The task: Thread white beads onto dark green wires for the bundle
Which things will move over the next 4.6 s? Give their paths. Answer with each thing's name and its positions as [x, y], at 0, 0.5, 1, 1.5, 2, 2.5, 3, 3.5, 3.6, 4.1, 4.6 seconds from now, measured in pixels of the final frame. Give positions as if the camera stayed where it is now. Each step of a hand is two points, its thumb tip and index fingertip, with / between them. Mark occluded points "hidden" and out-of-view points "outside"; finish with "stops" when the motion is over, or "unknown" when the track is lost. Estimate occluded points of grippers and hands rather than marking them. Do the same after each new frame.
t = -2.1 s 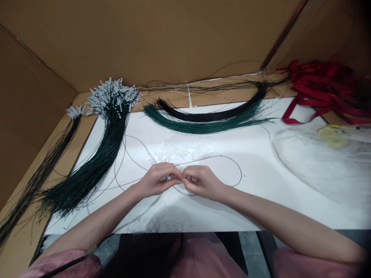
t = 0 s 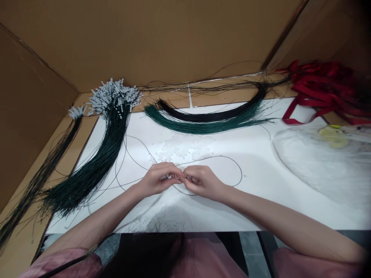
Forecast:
right hand: [185, 180]/[192, 186] [185, 180]/[189, 186] [184, 179]/[187, 186] [183, 180]/[185, 185] [185, 180]/[185, 185] [185, 180]/[184, 184] [185, 180]/[184, 184] [185, 180]/[187, 185] [185, 181]/[187, 186] stops

